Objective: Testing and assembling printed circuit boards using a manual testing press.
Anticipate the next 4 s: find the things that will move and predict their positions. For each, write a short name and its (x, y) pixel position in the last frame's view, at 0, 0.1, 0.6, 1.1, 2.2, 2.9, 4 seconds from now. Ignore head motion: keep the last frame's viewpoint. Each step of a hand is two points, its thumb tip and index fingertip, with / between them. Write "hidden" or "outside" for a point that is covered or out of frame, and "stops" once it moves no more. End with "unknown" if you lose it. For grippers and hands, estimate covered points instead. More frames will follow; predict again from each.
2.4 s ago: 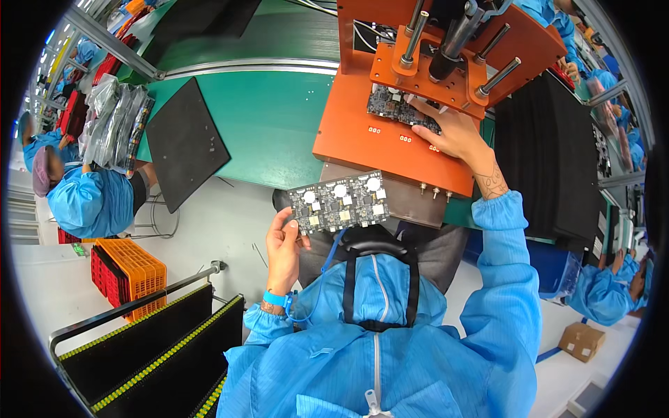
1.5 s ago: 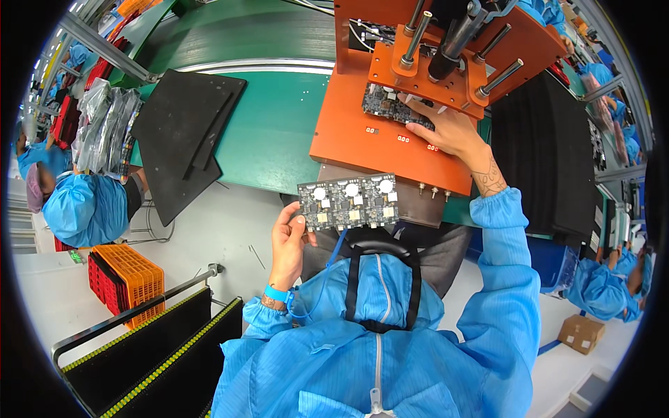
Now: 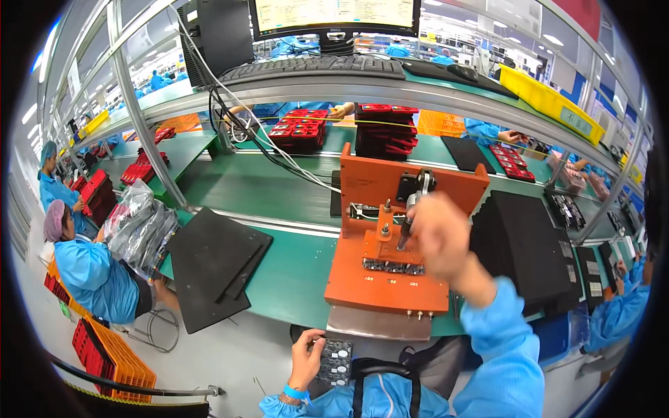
black circuit board strip: (336, 362) (338, 357) (359, 311) (357, 324) (330, 328) (356, 336) (517, 358)
red-handled press lever: (426, 214) (428, 231) stops
left hand: (324, 339)/(324, 333) (325, 338)/(325, 330) (331, 317)/(319, 298) (329, 323)/(324, 317) (312, 323)/(306, 316) (313, 334)/(317, 328) (458, 347)/(454, 332)
right hand: (422, 222)/(418, 226) (415, 270)/(412, 256) (387, 318)/(387, 315) (384, 332)/(389, 326) (360, 339)/(366, 335) (384, 352)/(389, 351) (502, 369)/(502, 354)

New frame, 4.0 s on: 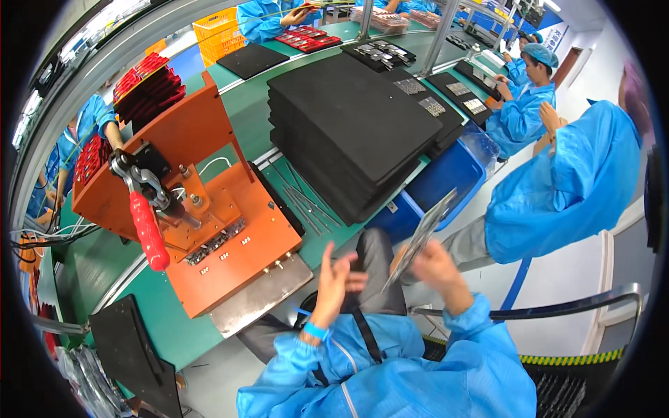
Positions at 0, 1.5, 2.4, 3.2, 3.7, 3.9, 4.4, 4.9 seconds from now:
black circuit board strip: (420, 239) (313, 79) stops
bunch of black foam sheets: (134, 355) (134, 355) (135, 357) (164, 375) (111, 373) (106, 355) (100, 336) (135, 343)
left hand: (347, 261)/(333, 244) (291, 322)/(295, 317) (147, 371)/(141, 384) (197, 403)/(197, 406) (155, 395)/(138, 399) (138, 379)/(126, 382) (131, 361)/(121, 361) (155, 358)/(150, 364)
right hand: (412, 262)/(398, 245) (294, 399)/(288, 396) (238, 326)/(228, 326) (145, 335)/(141, 311) (112, 332)/(109, 313) (117, 326)/(105, 299) (127, 320)/(119, 295) (137, 301)/(128, 272)

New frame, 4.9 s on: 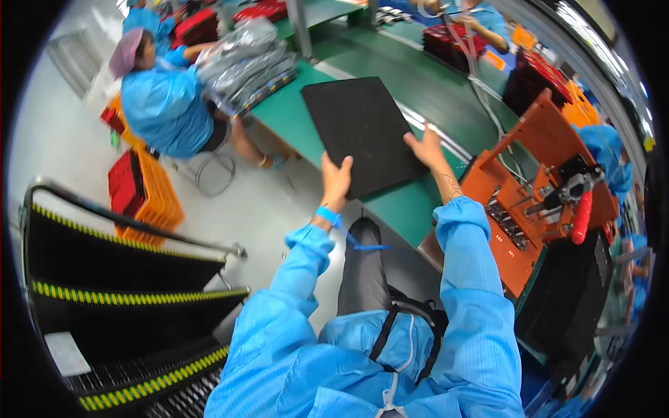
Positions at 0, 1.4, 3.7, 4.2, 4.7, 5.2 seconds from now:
black circuit board strip: (507, 220) (507, 220) (507, 220) (508, 223) (432, 248) (426, 259)
black circuit board strip: hidden (433, 256) (469, 265) (535, 304) (508, 231) (506, 216)
black circuit board strip: hidden (457, 309) (522, 275) stops
bunch of black foam sheets: (364, 134) (399, 151) stops
left hand: (350, 157)/(333, 148) (403, 317)/(387, 282) (447, 256)/(453, 245) (494, 212)/(491, 201) (400, 259)/(391, 243) (393, 268)/(387, 251)
right hand: (406, 135)/(427, 121) (431, 320)/(424, 314) (472, 294)/(478, 264) (524, 324)/(537, 299) (501, 251)/(514, 227) (504, 233)/(511, 208)

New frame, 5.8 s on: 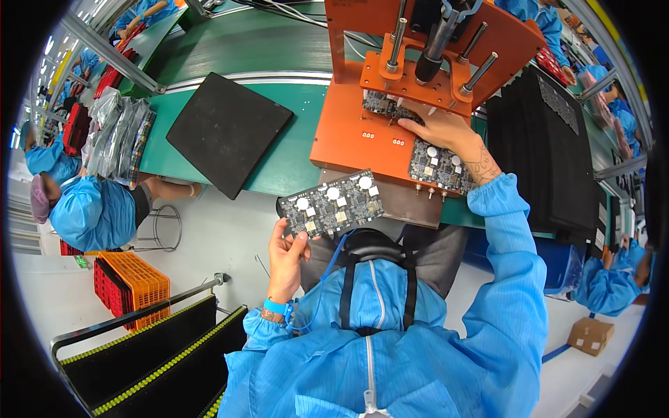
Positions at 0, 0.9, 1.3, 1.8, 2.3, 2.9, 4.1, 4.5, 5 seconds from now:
black circuit board strip: (330, 206) (337, 205) (314, 227) (318, 251) (347, 220) (341, 211) (352, 196) (348, 213) (583, 196)
black circuit board strip: (398, 109) (397, 112) (402, 123) stops
left hand: (306, 233)/(296, 219) (311, 232)/(304, 217) (282, 234)/(289, 225) (301, 227)/(303, 232) (342, 209)/(338, 201) (334, 203)/(327, 186) (328, 190)/(315, 196) (313, 207)/(316, 201) (360, 256)/(363, 255)
right hand: (405, 125)/(396, 98) (406, 130)/(396, 101) (492, 35)/(482, 14) (433, 104)/(430, 74) (446, 153)/(468, 105) (359, 214)/(360, 195) (377, 199)/(389, 196) (390, 232)/(388, 226) (575, 229)/(579, 219)

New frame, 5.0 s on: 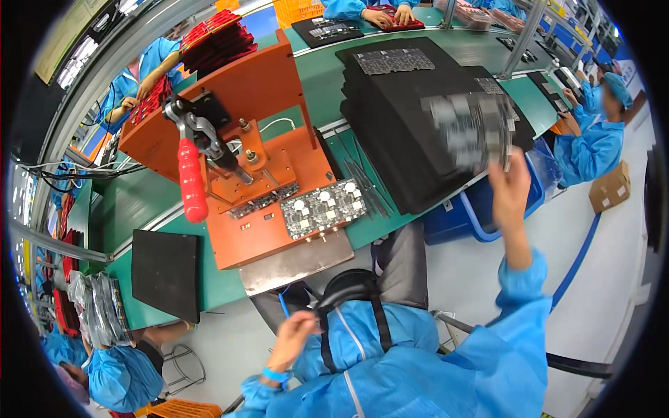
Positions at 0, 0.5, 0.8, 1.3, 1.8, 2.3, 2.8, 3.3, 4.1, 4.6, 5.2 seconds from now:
black circuit board strip: (470, 131) (440, 102) stops
red-handled press lever: (191, 180) (191, 180) hidden hidden hidden hidden hidden hidden (233, 139) (202, 59) (223, 44)
left hand: (312, 318)/(316, 315) (369, 302)/(374, 288) (341, 367)/(338, 351) (369, 368)/(368, 361) (374, 366)/(371, 363) (329, 388)/(325, 378) (339, 391)/(338, 379) (357, 345)/(350, 338) (332, 350)/(321, 340) (230, 223)/(230, 214) (239, 211)/(241, 204)
right hand: (489, 165)/(488, 152) (475, 221)/(466, 215) (438, 364)/(433, 367) (444, 341)/(439, 345) (450, 335)/(443, 341) (461, 326)/(449, 336) (458, 328)/(449, 333) (399, 298)/(398, 297) (220, 197)/(188, 186) (152, 47)/(139, 47) (341, 241)/(320, 210)

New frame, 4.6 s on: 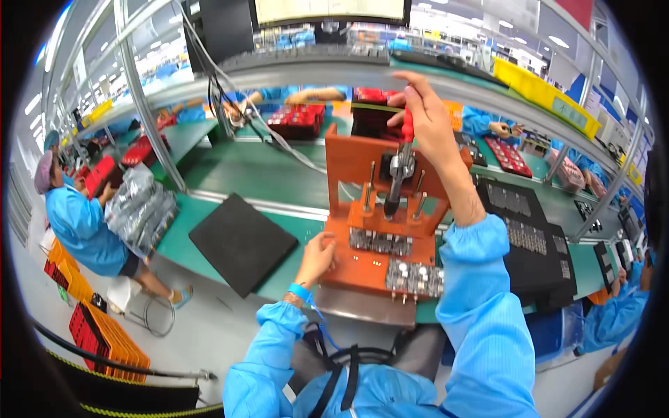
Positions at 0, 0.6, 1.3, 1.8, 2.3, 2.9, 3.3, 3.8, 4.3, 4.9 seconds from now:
black circuit board strip: (380, 242) (381, 241) (333, 293) (342, 324) (339, 319) (311, 326) (310, 335) (341, 303) stops
black circuit board strip: (415, 279) (412, 279) (396, 258) (375, 236) (376, 237) (377, 245) stops
red-handled press lever: (408, 120) (410, 114) hidden hidden hidden hidden (417, 200) (416, 206) stops
left hand: (336, 242)/(337, 236) (348, 239)/(349, 235) (295, 315)/(292, 301) (302, 339)/(307, 328) (304, 339)/(306, 327) (270, 317)/(277, 313) (291, 313)/(290, 307) (312, 288)/(302, 271) (310, 302)/(306, 297) (312, 301)/(306, 298)
right hand: (411, 95)/(399, 85) (412, 304)/(412, 273) (406, 278)/(400, 253) (383, 248)/(379, 230) (383, 249)/(380, 230) (441, 120)/(441, 111) (401, 197)/(396, 176) (373, 295)/(375, 287) (367, 312)/(373, 309) (367, 313)/(374, 311)

